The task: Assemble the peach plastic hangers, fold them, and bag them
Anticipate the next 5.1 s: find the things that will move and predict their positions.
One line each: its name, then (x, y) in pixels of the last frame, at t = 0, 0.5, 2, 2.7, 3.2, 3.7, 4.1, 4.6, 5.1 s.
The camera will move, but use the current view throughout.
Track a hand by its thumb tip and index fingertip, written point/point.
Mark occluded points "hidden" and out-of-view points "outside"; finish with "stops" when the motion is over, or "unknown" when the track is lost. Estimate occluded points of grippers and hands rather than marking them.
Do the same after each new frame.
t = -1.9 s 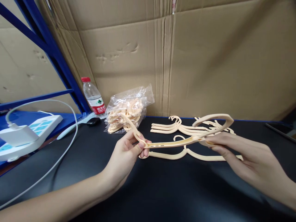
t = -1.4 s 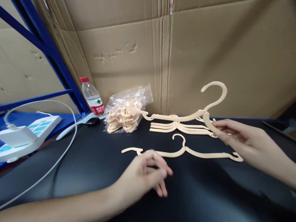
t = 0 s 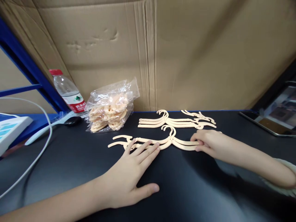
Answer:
peach plastic hanger: (165, 122) (165, 122) (165, 122) (165, 122) (165, 122) (165, 122) (165, 122) (165, 123) (168, 107)
peach hanger end piece: (205, 119) (205, 119) (205, 119) (209, 117) (212, 117) (172, 153) (146, 178) (113, 134) (103, 126)
left hand: (158, 186)/(163, 149) (152, 173)/(157, 141) (152, 188)/(171, 177) (152, 188)/(172, 178) (152, 189)/(171, 179) (162, 173)/(166, 143) (160, 178)/(160, 167) (126, 128)/(126, 135) (131, 130)/(129, 126)
right hand: (198, 144)/(194, 146) (197, 136)/(193, 139) (217, 124)/(211, 128) (209, 117)/(209, 120) (210, 116)/(217, 119) (177, 145)/(173, 144) (157, 161)/(158, 162) (175, 124)/(175, 127) (182, 117)/(183, 117)

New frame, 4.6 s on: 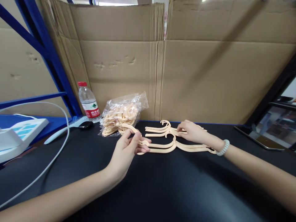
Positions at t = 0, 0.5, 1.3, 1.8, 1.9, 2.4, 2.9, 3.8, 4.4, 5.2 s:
peach plastic hanger: (169, 131) (173, 118) (194, 138) (194, 142) (194, 142) (193, 142) (192, 142) (188, 133) (176, 143) (178, 147)
peach hanger end piece: (136, 134) (129, 128) (137, 136) (140, 135) (140, 136) (140, 136) (139, 136) (132, 141) (133, 162) (136, 148)
left hand: (144, 131)/(141, 137) (146, 133)/(144, 131) (150, 138)/(146, 143) (152, 141)/(148, 144) (153, 142)/(148, 146) (152, 142)/(149, 146) (151, 142)/(147, 146) (148, 139)/(142, 143) (162, 192)/(171, 173) (159, 180)/(168, 159)
right hand: (178, 133)/(178, 135) (184, 126)/(185, 127) (199, 144)/(194, 144) (199, 144)/(192, 145) (199, 145)/(192, 146) (199, 146)/(192, 145) (198, 148)/(193, 149) (196, 148)/(192, 144) (190, 150)/(186, 154) (195, 150)/(192, 154)

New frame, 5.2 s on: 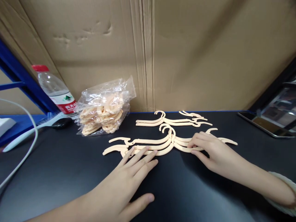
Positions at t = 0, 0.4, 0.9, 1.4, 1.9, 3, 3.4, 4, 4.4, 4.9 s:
peach plastic hanger: (163, 121) (163, 121) (163, 121) (163, 121) (163, 121) (163, 121) (162, 122) (185, 120) (197, 141) (196, 148)
peach hanger end piece: (195, 115) (195, 115) (195, 115) (195, 115) (195, 115) (128, 149) (116, 142) (109, 136) (120, 144) (123, 148)
left hand: (149, 193)/(160, 163) (146, 188)/(159, 159) (145, 182)/(159, 178) (144, 181)/(159, 179) (143, 184)/(157, 181) (131, 147)/(137, 152) (121, 137)/(120, 142) (128, 141)/(125, 137) (135, 150)/(131, 154) (139, 160)/(135, 162)
right hand: (194, 148)/(190, 152) (194, 146)/(189, 149) (197, 134)/(199, 141) (211, 115)/(205, 119) (192, 114)/(195, 115) (154, 132)/(154, 133) (166, 123)/(170, 125) (185, 126)/(180, 121) (199, 145)/(191, 142) (200, 152)/(191, 148)

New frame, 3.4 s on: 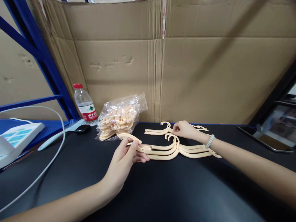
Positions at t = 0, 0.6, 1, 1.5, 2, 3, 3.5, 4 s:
peach plastic hanger: (168, 131) (189, 128) (200, 144) (199, 150) (200, 156) (199, 156) (200, 154) (202, 160)
peach hanger end piece: (137, 143) (132, 138) (140, 144) (144, 147) (145, 152) (147, 158) (145, 152) (140, 151)
left hand: (142, 139)/(139, 144) (147, 142)/(143, 140) (153, 148)/(149, 152) (156, 155)/(153, 158) (158, 162)/(151, 164) (152, 164)/(150, 169) (158, 161)/(149, 164) (156, 157)/(147, 164)
right hand: (172, 132)/(176, 134) (190, 133)/(186, 129) (201, 148)/(194, 146) (202, 155)/(195, 150) (204, 159)/(194, 155) (200, 157)/(193, 157) (202, 157)/(196, 156) (205, 164)/(198, 160)

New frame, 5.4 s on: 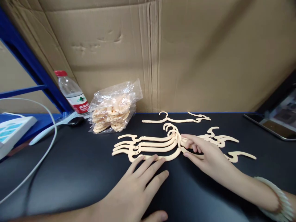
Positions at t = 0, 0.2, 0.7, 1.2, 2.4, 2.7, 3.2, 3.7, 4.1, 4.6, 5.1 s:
peach plastic hanger: (180, 149) (180, 145) (178, 142) stops
peach plastic hanger: (166, 118) (166, 118) (166, 118) (166, 118) (166, 118) (166, 119) (181, 115) (198, 136) (198, 143) (195, 157) (194, 142)
peach hanger end piece: (129, 154) (129, 151) (131, 143) stops
peach hanger end piece: (200, 116) (200, 116) (200, 116) (199, 115) (136, 138) (133, 138) (135, 139) (134, 139) (134, 140) (133, 142) (127, 150)
left hand: (165, 221)/(174, 176) (161, 207)/(171, 171) (160, 194)/(171, 166) (155, 187)/(170, 167) (144, 140)/(141, 145) (146, 142)/(139, 147) (149, 149)/(147, 151) (146, 148)/(145, 150) (148, 153)/(145, 154) (147, 153)/(140, 156) (149, 153)/(142, 154)
right hand: (186, 150)/(180, 139) (186, 149)/(181, 145) (204, 112)/(200, 112) (197, 114)/(199, 115) (170, 113)/(170, 115) (166, 117)/(170, 119) (181, 119)/(179, 114) (199, 138)/(194, 138) (199, 146)/(194, 143) (200, 162)/(190, 158) (194, 148)/(193, 142)

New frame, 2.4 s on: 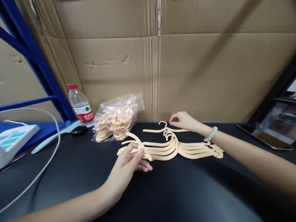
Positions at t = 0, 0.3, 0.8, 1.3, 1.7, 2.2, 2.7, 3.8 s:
peach plastic hanger: (166, 128) (166, 128) (180, 125) (195, 144) (195, 150) (193, 164) (192, 150) (181, 157)
peach hanger end piece: (140, 146) (137, 146) (139, 146) (139, 146) (139, 147) (137, 149) (132, 157) (134, 156)
left hand: (148, 147)/(144, 153) (150, 149)/(142, 154) (152, 156)/(150, 158) (150, 154)/(148, 157) (152, 159)/(149, 161) (151, 159)/(144, 163) (153, 160)/(146, 161) (161, 205)/(169, 177)
right hand: (170, 123)/(169, 125) (166, 127)/(170, 129) (180, 128)/(178, 124) (196, 146)/(192, 146) (196, 153)/(191, 151) (197, 168)/(189, 164) (191, 154)/(190, 149) (180, 156)/(179, 144)

